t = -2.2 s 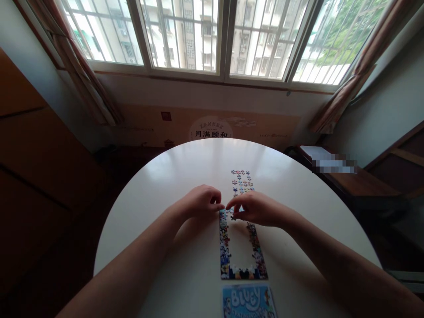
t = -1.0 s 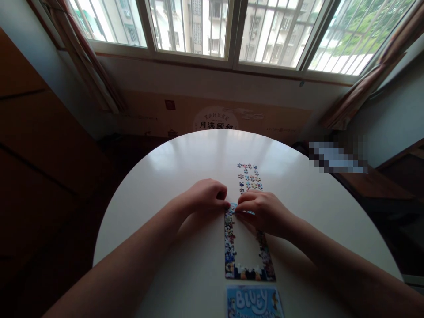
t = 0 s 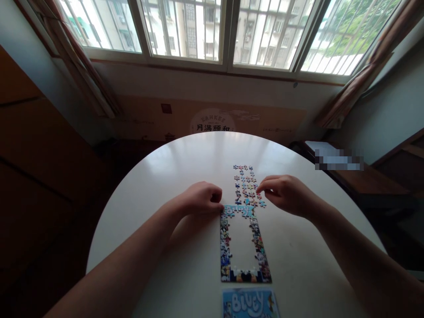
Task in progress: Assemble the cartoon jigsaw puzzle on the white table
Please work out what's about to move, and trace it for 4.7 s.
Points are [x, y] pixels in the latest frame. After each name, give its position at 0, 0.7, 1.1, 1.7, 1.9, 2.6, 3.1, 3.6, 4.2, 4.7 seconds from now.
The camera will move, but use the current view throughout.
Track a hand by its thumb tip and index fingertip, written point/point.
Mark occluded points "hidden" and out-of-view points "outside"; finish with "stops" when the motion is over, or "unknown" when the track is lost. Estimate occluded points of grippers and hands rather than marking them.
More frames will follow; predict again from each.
left hand: [222, 209]/[214, 207] [229, 210]/[215, 206] [230, 212]/[215, 207] [226, 193]/[212, 200] [225, 194]/[216, 200] [221, 195]/[236, 200] [220, 193]/[231, 198] [216, 188]/[224, 191] [213, 186]/[221, 189] [215, 189]/[223, 191]
right hand: [266, 191]/[257, 197] [270, 173]/[264, 172] [265, 175]/[257, 173] [266, 176]/[257, 178] [267, 177]/[259, 181] [261, 185]/[252, 191] [270, 179]/[258, 181] [259, 180]/[251, 174] [244, 175]/[244, 175] [243, 180]/[243, 179]

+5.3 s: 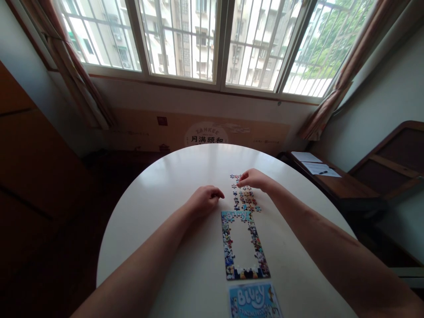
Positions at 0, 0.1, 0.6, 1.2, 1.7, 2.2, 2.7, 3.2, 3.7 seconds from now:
light blue jigsaw piece with white lettering: [238, 184] [240, 181] [243, 205] [246, 206] [244, 212] [238, 216] stops
left hand: [217, 198]/[225, 199] [217, 197]/[225, 199] [241, 206]/[239, 209] [242, 204]/[238, 211] [232, 206]/[232, 209] [228, 216]/[233, 216] [229, 217]/[234, 217] [232, 216]/[233, 215] [233, 215]/[233, 215]
right hand: [237, 186]/[239, 185] [238, 183]/[240, 183] [244, 209]/[235, 193] [248, 211]/[248, 208] [246, 216]/[243, 219] [243, 219]/[239, 222] [243, 220]/[239, 223] [244, 222]/[238, 224] [256, 209]/[248, 213]

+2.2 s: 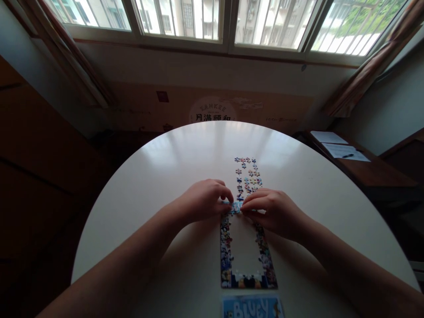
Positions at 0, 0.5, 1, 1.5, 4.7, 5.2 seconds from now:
left hand: [227, 208]/[233, 207] [228, 209]/[234, 209] [231, 208]/[233, 206] [234, 206]/[233, 206] [196, 163]/[195, 173] [198, 166]/[195, 175]
right hand: [245, 212]/[240, 215] [246, 213]/[240, 216] [247, 216]/[239, 217] [262, 202]/[251, 206] unknown

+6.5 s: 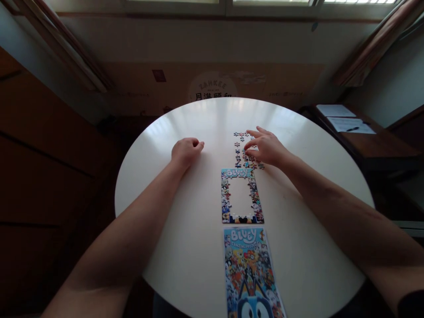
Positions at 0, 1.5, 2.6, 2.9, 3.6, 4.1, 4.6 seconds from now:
blue multicolored jigsaw piece: hidden [241, 146] [226, 177] [230, 175] [229, 179] stops
left hand: [203, 144]/[200, 152] [201, 143]/[197, 153] [222, 179]/[208, 174] [223, 181]/[209, 176] [222, 180]/[210, 175] [226, 177]/[212, 177] [227, 180]/[214, 178]
right hand: [247, 153]/[244, 150] [242, 145]/[243, 146] [230, 178]/[228, 180] [232, 176]/[232, 178] [235, 181]/[232, 184] [232, 181]/[231, 183] [238, 178]/[236, 180]

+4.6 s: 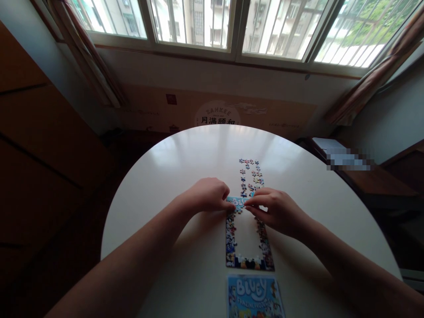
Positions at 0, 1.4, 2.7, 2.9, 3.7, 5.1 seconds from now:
dark navy jigsaw piece: [245, 193] [245, 193] [236, 191] [232, 183] [240, 165] hidden
left hand: [234, 210]/[220, 206] [234, 202]/[218, 203] [233, 193]/[236, 193] [228, 186]/[231, 185] [226, 164]/[238, 167] [237, 187]/[252, 196]
right hand: [247, 209]/[243, 211] [259, 202]/[251, 203] [268, 185]/[258, 188] [266, 189]/[254, 193] [265, 191]/[254, 195] [258, 181]/[248, 168]

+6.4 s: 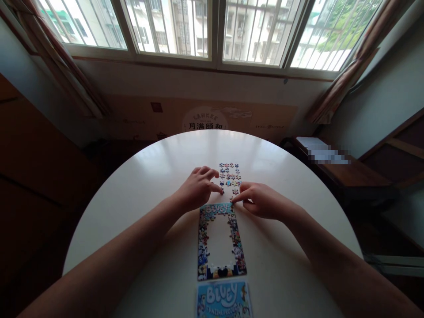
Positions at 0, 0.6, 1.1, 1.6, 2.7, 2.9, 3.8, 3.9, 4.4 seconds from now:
orange multicolored jigsaw piece: [233, 201] [229, 191] [229, 191] [229, 191] [229, 191] [229, 191] hidden hidden hidden
sky blue patterned jigsaw piece: [245, 200] [245, 200] [244, 200] [248, 202] [254, 190] [256, 191] [231, 204] [228, 206] [223, 204]
left hand: [212, 185]/[224, 194] [210, 186]/[219, 189] [199, 213]/[196, 204] [198, 211]/[196, 203] [208, 181]/[192, 184] [208, 179]/[192, 185] [216, 201]/[198, 204] [217, 204]/[202, 207] [221, 207]/[220, 207]
right hand: [247, 202]/[230, 206] [246, 188]/[233, 187] [258, 205]/[245, 206] [256, 208]/[248, 209] [258, 193]/[253, 189] [259, 194]/[256, 192] [232, 210]/[230, 206] [230, 211]/[229, 208] [222, 211]/[227, 209]

